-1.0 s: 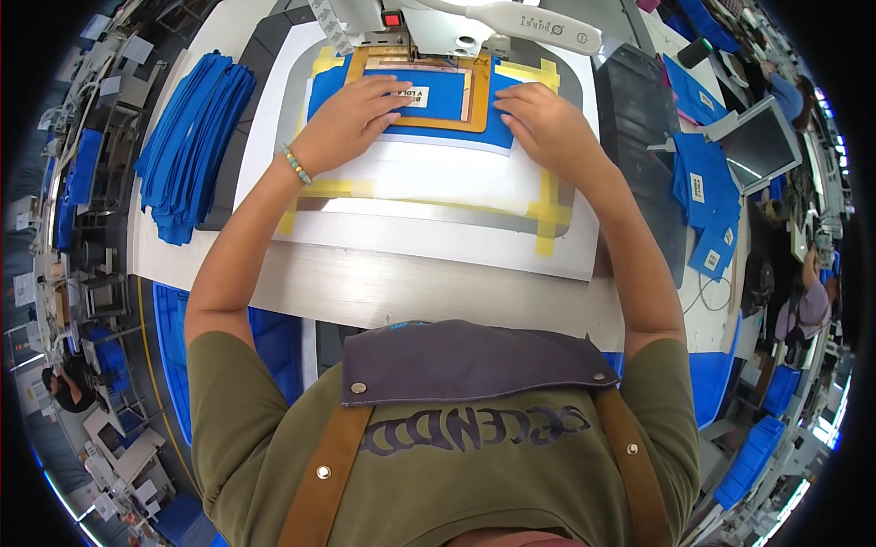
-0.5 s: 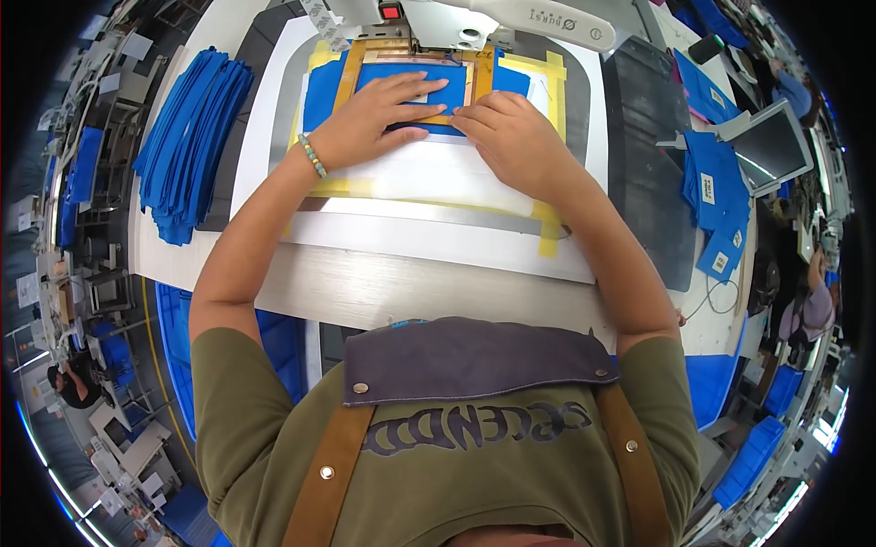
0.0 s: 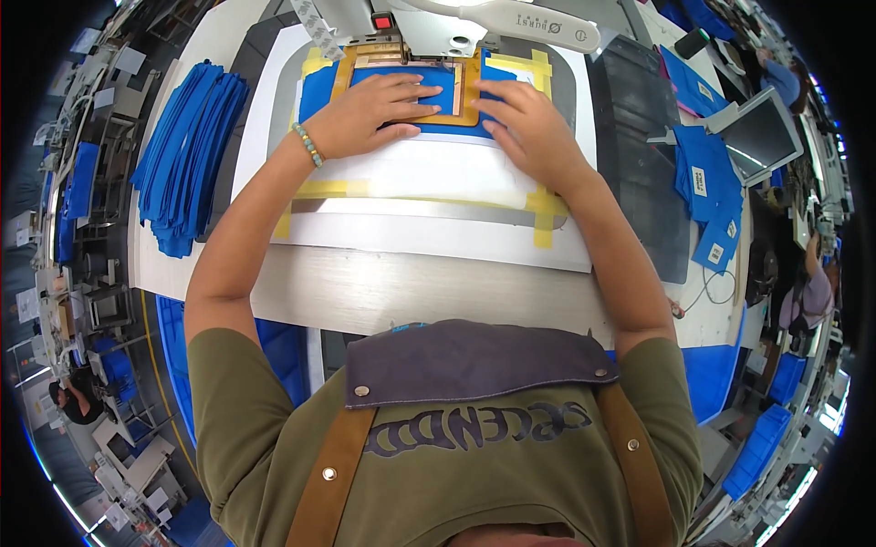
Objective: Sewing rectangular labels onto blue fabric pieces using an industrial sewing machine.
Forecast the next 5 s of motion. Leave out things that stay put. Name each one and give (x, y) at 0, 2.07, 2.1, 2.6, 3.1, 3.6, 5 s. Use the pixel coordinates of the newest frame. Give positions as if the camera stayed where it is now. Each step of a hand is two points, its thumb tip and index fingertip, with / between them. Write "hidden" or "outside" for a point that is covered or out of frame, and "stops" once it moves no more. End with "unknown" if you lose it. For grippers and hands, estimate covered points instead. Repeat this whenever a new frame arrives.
blue fabric panel with labelled pocket: (408, 96) (448, 72) (453, 73) (495, 75) (201, 244) (225, 340) (200, 356)
translucent white backing strip: hidden (437, 151) (436, 153) (486, 153) (495, 149) (507, 137) (479, 65)
left hand: (416, 132)/(436, 109) (364, 78)/(360, 51) (368, 78)/(364, 56) (410, 68)/(404, 66) (132, 239)/(127, 230) (178, 343)/(172, 344) (450, 125)/(444, 91)
right hand: (491, 127)/(480, 108) (497, 152)/(492, 133) (489, 155)/(486, 135) (521, 145)/(521, 140) (547, 135)/(533, 125) (563, 125)/(552, 118) (492, 76)/(486, 75)

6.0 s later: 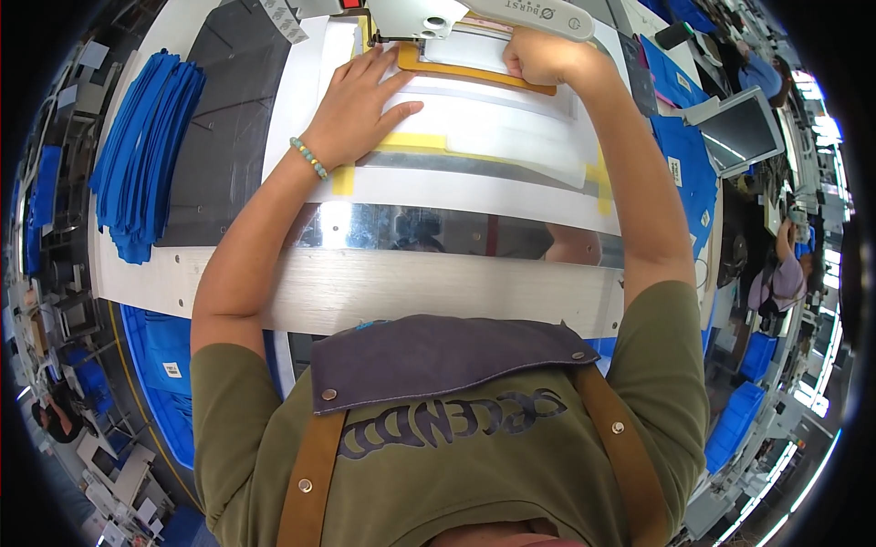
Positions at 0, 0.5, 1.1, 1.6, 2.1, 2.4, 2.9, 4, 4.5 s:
blue fabric panel: hidden hidden (132, 121) (133, 119) (123, 141) (133, 137) (151, 118) (353, 61) (466, 57)
left hand: (414, 105)/(408, 70) (423, 107)/(413, 75) (119, 144)/(120, 126) (113, 144)/(112, 134) (142, 147)/(127, 148) (136, 152)/(134, 144) (202, 121)/(202, 108) (274, 122)/(289, 97) (362, 89)/(372, 80)
right hand: (536, 71)/(526, 76) (515, 61)/(520, 64) (535, 63)/(520, 57) (535, 64)/(523, 59) (522, 70)/(513, 67) (524, 68)/(514, 66) (476, 87)/(459, 84) (467, 101)/(462, 96) (577, 119)/(574, 113)

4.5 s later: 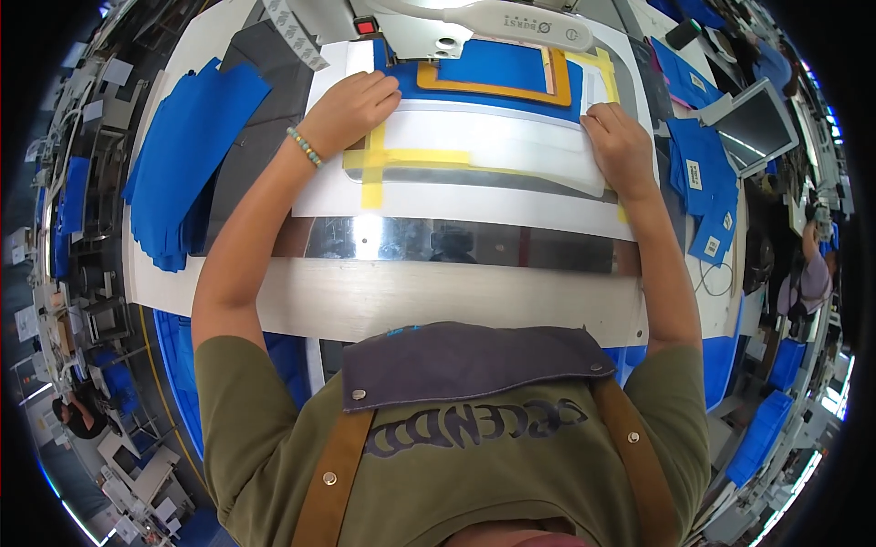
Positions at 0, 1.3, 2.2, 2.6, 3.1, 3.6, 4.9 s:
small blue pocket piece with white label: hidden hidden hidden hidden hidden (708, 157) (480, 75)
left hand: (383, 109)/(392, 101) (394, 131)/(398, 103) (402, 139)/(394, 102) (401, 138)/(394, 101) (398, 140)/(392, 103) (384, 126)/(384, 98) (421, 82)/(429, 73)
right hand: (590, 127)/(587, 122) (583, 129)/(578, 122) (589, 141)/(586, 118) (585, 140)/(588, 120) (580, 149)/(579, 125) (716, 161)/(720, 162) (480, 84)/(457, 77)

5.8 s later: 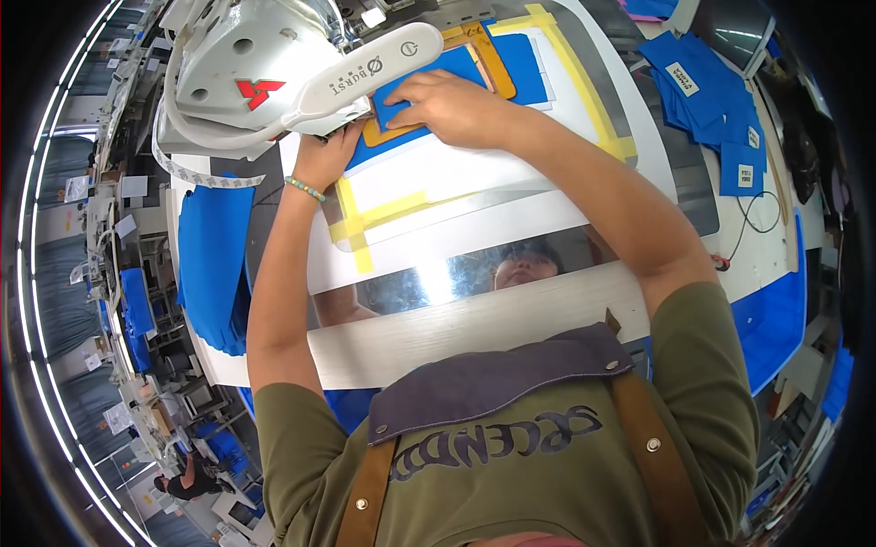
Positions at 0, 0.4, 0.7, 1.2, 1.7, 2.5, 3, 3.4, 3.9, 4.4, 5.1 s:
blue fabric panel: (441, 98) (437, 98) (437, 89) (431, 88) (441, 113) (434, 133) (434, 131) (428, 137) (412, 143) (384, 155) (350, 170)
small blue pocket piece with white label: (427, 90) (422, 91) (422, 81) (416, 83) (431, 107) (437, 126) (437, 127) (429, 124) (404, 133) (372, 145) (352, 163)
left hand: (361, 120)/(362, 106) (348, 120)/(343, 103) (347, 121)/(343, 104) (343, 117)/(343, 101) (324, 125)/(328, 112) (403, 170)/(409, 143) (431, 170)/(446, 144) (458, 161)/(463, 128) (444, 159)/(442, 125) (407, 166)/(404, 138) (349, 203)/(352, 176)
right hand: (425, 119)/(391, 124) (426, 113)/(391, 122) (423, 105)/(389, 114) (415, 106)/(388, 112) (416, 120)/(391, 116) (510, 112)/(486, 96) (505, 115)/(481, 96) (494, 118)/(473, 101) (470, 125)/(444, 107) (429, 137)/(419, 128) (447, 144)/(423, 129)

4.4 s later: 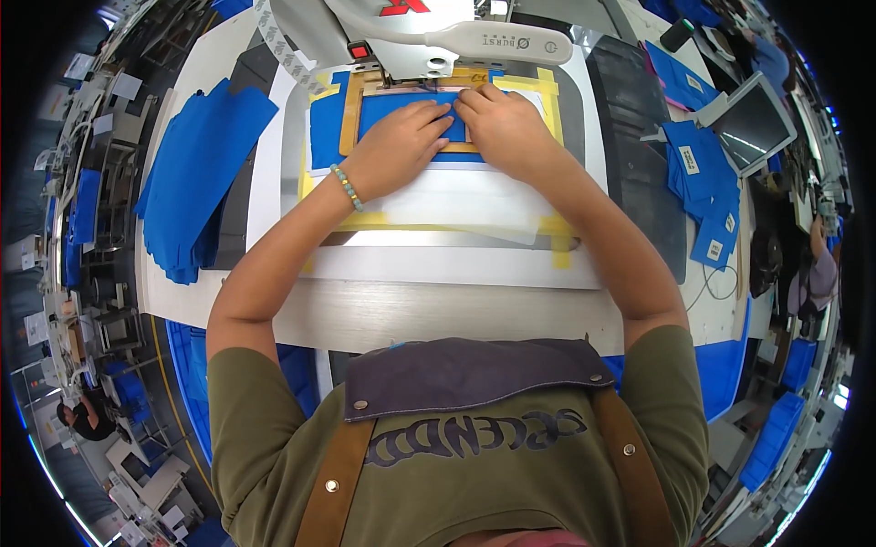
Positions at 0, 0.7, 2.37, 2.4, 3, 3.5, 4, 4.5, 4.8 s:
blue fabric panel: (424, 126) (391, 127) (394, 89) (394, 88) (393, 93) (392, 96) (475, 95) (382, 95) (207, 234)
small blue pocket piece with white label: (415, 114) (391, 122) (395, 83) (395, 82) (388, 89) (388, 90) (481, 86) (381, 86) (169, 279)
blue fabric panel: (204, 170) (204, 170) (204, 170) (204, 170) (204, 170) (204, 170) (268, 148) (262, 158) (262, 158)
translucent white backing strip: hidden hidden hidden hidden hidden hidden (484, 161) (486, 152) (508, 164)
left hand: (443, 144)/(450, 119) (375, 156)/(389, 132) (412, 112)/(424, 95) (410, 109)/(422, 93) (307, 91)/(298, 75) (316, 88)/(305, 76) (392, 101)/(381, 78) (310, 76)/(315, 80) (126, 227)/(124, 242)
right hand: (470, 127)/(465, 116) (491, 138)/(475, 117) (489, 130)/(480, 118) (488, 129)/(481, 119) (489, 132)/(480, 125) (550, 146)/(539, 135) (498, 168)/(507, 159) (511, 149)/(512, 142) (522, 154)/(521, 150)

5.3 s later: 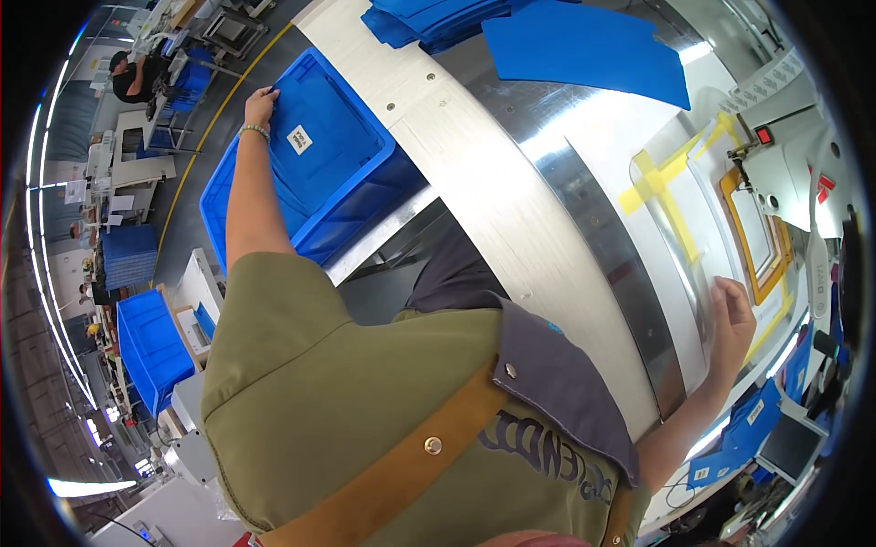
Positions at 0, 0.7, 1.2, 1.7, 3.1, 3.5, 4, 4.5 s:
blue fabric panel: (308, 144) (332, 136) (397, 121) stops
small blue pocket piece with white label: (300, 139) hidden hidden hidden (360, 131) stops
translucent white backing strip: (704, 280) (707, 263) (739, 251) (790, 303) (742, 211) (736, 201) (749, 224) (746, 221)
left hand: (278, 90)/(278, 87) (549, 4)/(565, 4) (709, 223)/(717, 218) (686, 304)/(716, 310) (695, 211)/(714, 190) stops
right hand: (718, 290)/(719, 278) (719, 274)/(713, 274) (749, 271)/(744, 266) (791, 313)/(790, 305) (746, 231)/(746, 219) (735, 214)/(735, 206) (757, 260)/(760, 250) (752, 271)/(757, 267)

